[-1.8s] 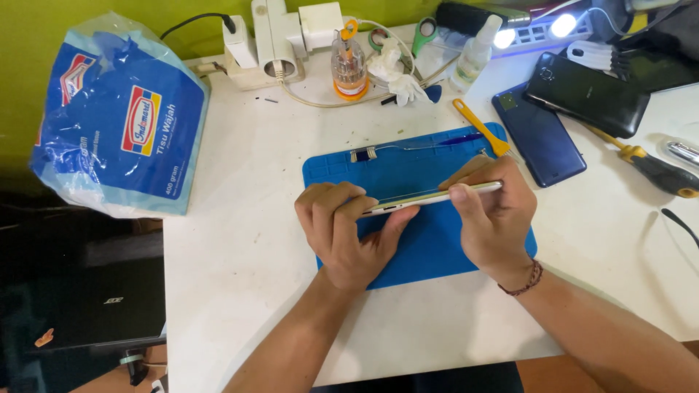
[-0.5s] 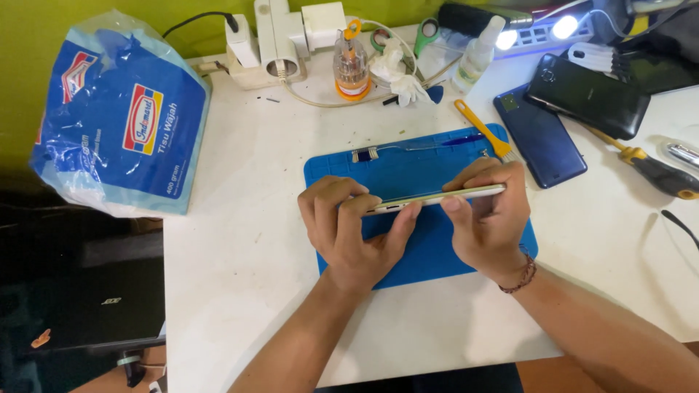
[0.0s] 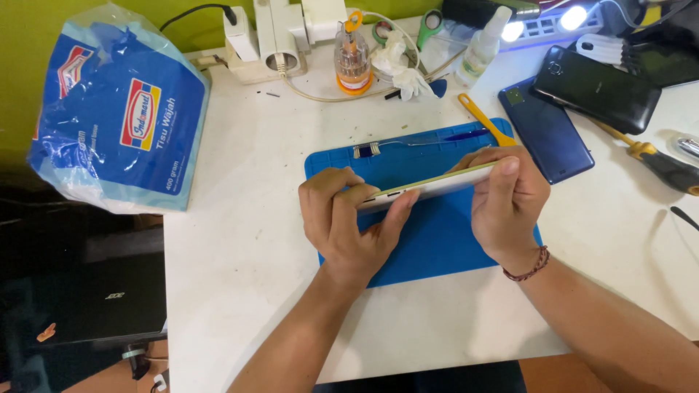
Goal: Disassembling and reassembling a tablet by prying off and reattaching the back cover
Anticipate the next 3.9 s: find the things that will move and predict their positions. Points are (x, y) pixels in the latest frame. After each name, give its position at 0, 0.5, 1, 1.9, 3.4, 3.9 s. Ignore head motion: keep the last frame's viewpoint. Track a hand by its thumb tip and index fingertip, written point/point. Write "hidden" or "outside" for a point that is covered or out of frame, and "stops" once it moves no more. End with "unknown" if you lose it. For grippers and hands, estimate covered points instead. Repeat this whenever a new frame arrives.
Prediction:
white tablet: (428, 186) (418, 181) (409, 170) (397, 152) (439, 175) (423, 190)
left hand: (415, 192)/(372, 199) (363, 183)/(361, 173) (317, 161)/(337, 197) (311, 145)/(319, 139) (404, 200)/(371, 182) (397, 232)/(350, 227)
right hand: (515, 160)/(481, 171) (530, 154)/(485, 164) (505, 146)/(485, 163) (420, 183)/(411, 191) (546, 140)/(458, 153) (475, 143)/(437, 145)

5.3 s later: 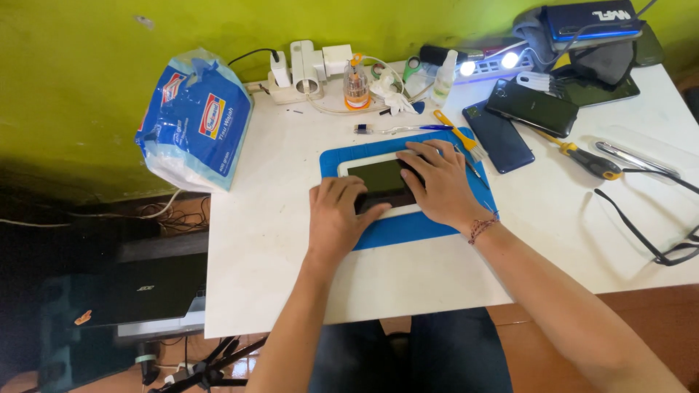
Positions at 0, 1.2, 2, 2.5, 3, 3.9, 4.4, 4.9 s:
white tablet: (382, 184) (392, 185) (394, 186) (386, 187) (389, 186) (388, 187) (399, 181) (385, 188)
crumpled white tissue: (391, 93) (391, 93) (388, 86) (408, 155) (409, 169) hidden hidden hidden
left hand: (387, 206)/(364, 191) (339, 181)/(339, 160) (341, 179)/(339, 162) (349, 180)/(347, 169) (350, 183)/(347, 171) (331, 185)/(337, 170) stops
right hand: (404, 168)/(398, 157) (389, 207)/(389, 178) (402, 104)/(396, 103) (414, 175)/(406, 137) (414, 179)/(417, 169) (406, 161)/(426, 154) (341, 184)/(345, 146) (363, 187)/(383, 150)

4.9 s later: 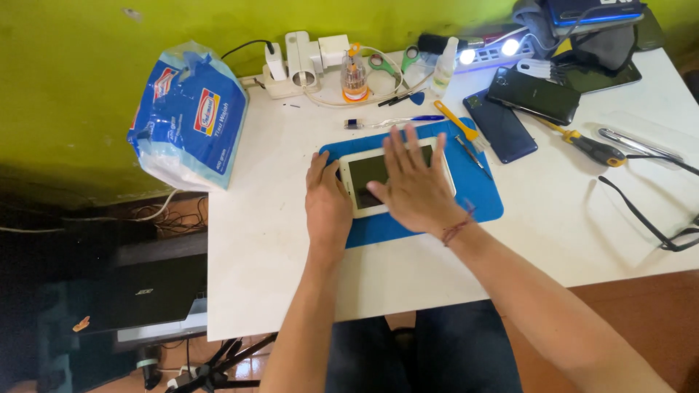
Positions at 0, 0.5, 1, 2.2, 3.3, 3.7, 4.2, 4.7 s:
white tablet: (388, 180) (408, 175) (403, 177) (397, 178) stops
crumpled white tissue: hidden hidden hidden (358, 211) (418, 111) (429, 118) (455, 157) (417, 108)
left hand: (333, 179)/(335, 166) (318, 166)/(325, 151) (309, 166)/(321, 150) (330, 170)/(330, 157) (327, 170)/(332, 160) stops
right hand: (366, 179)/(385, 141) (330, 195)/(340, 143) (327, 199)/(326, 158) (361, 201)/(370, 161) (427, 96)/(435, 110) (431, 115)/(432, 109) (455, 180)/(451, 177) (423, 115)/(416, 100)

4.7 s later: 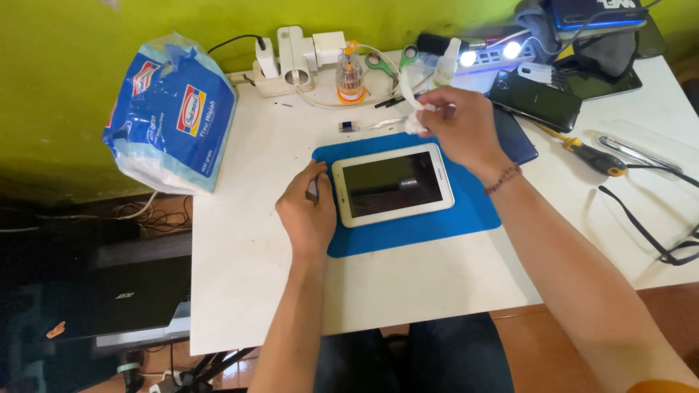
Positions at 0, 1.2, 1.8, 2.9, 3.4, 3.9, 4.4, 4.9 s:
white tablet: (392, 186) (392, 186) (379, 189) (363, 203) (431, 200) (565, 139) (642, 91) outside
crumpled white tissue: (414, 111) (381, 84) stops
left hand: (319, 176)/(326, 168) (321, 177)/(319, 181) (329, 173)/(321, 186) (318, 182)/(310, 163) (378, 172)/(373, 151) (533, 131)/(521, 103) (607, 112)/(562, 81) (632, 113)/(613, 91)
right hand: (421, 119)/(414, 103) (435, 134)/(432, 134) (415, 154)/(418, 144) (377, 247)/(377, 188) (461, 220)/(472, 172) (553, 206)/(568, 106) (676, 101)/(632, 77) outside

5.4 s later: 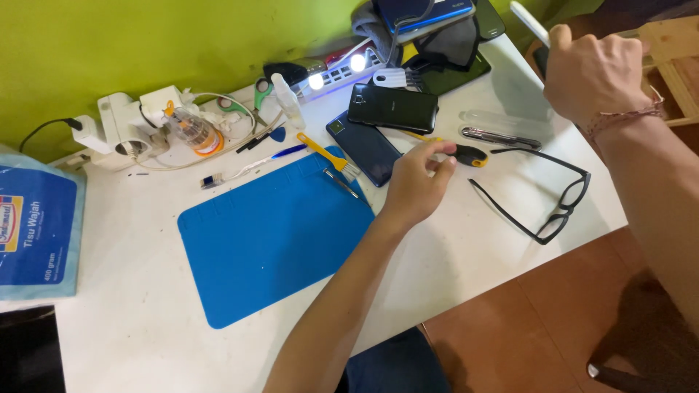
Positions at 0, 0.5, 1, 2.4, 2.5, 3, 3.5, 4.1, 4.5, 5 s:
white tablet: (531, 24) (534, 28) (542, 63) (506, 82) (507, 83) (501, 84) (505, 86) (498, 83) (482, 78) (487, 81)
black phone with dark screen: (458, 72) (458, 72) (458, 72) (486, 62) (488, 63) (488, 66) (495, 73) (488, 71) (481, 74) (481, 74)
black and yellow screwdriver: (465, 154) (478, 161) (468, 179) (452, 165) stops
shiny metal tweezers: (500, 138) (507, 141) (508, 164) stops
left hand: (452, 159)/(456, 147) (482, 132)/(482, 97) (479, 141)/(483, 143) (457, 85)/(463, 89) (460, 86)/(461, 86) (475, 91)/(467, 66) (497, 127)/(478, 71) (482, 114)/(471, 73) (379, 126)/(369, 115) (293, 176)/(282, 164)
right hand: (574, 67)/(568, 61) (563, 48)/(585, 14) (561, 75)/(575, 60) (496, 81)/(513, 105) (494, 81)/(518, 111) (491, 81)/(520, 112) (521, 75)/(513, 121) (503, 85)/(511, 121) (508, 89)/(527, 101) (394, 131)/(395, 86)

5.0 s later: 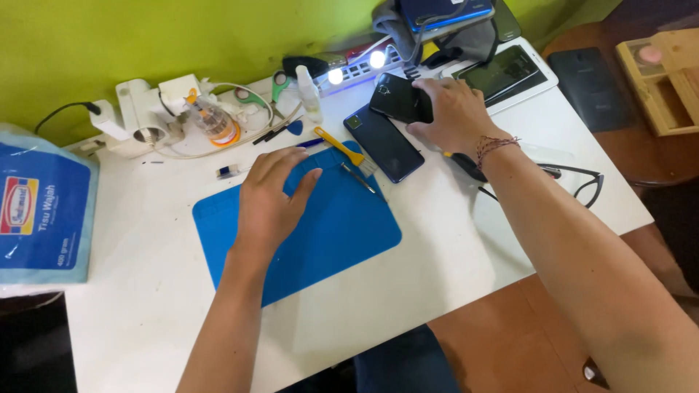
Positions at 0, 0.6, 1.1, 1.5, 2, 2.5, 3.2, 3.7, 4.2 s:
glossy black smartphone: (408, 100) (348, 174) (249, 188) (251, 186) (251, 188) (251, 188) (243, 185) stops
left hand: (317, 166)/(307, 154) (267, 206)/(259, 184) (219, 201)/(220, 209) (224, 202)/(224, 199) (223, 206)/(211, 182) (225, 206)/(224, 194) (214, 199)/(222, 218) (208, 196)/(222, 190) (199, 196)/(225, 202)
right hand: (412, 128)/(415, 83) (354, 190)/(350, 166) (273, 170)/(258, 186) (277, 168)/(256, 181) (282, 181)/(267, 176) (278, 174)/(260, 180) (279, 165)/(265, 179) (293, 156)/(262, 171) (291, 149)/(256, 171)

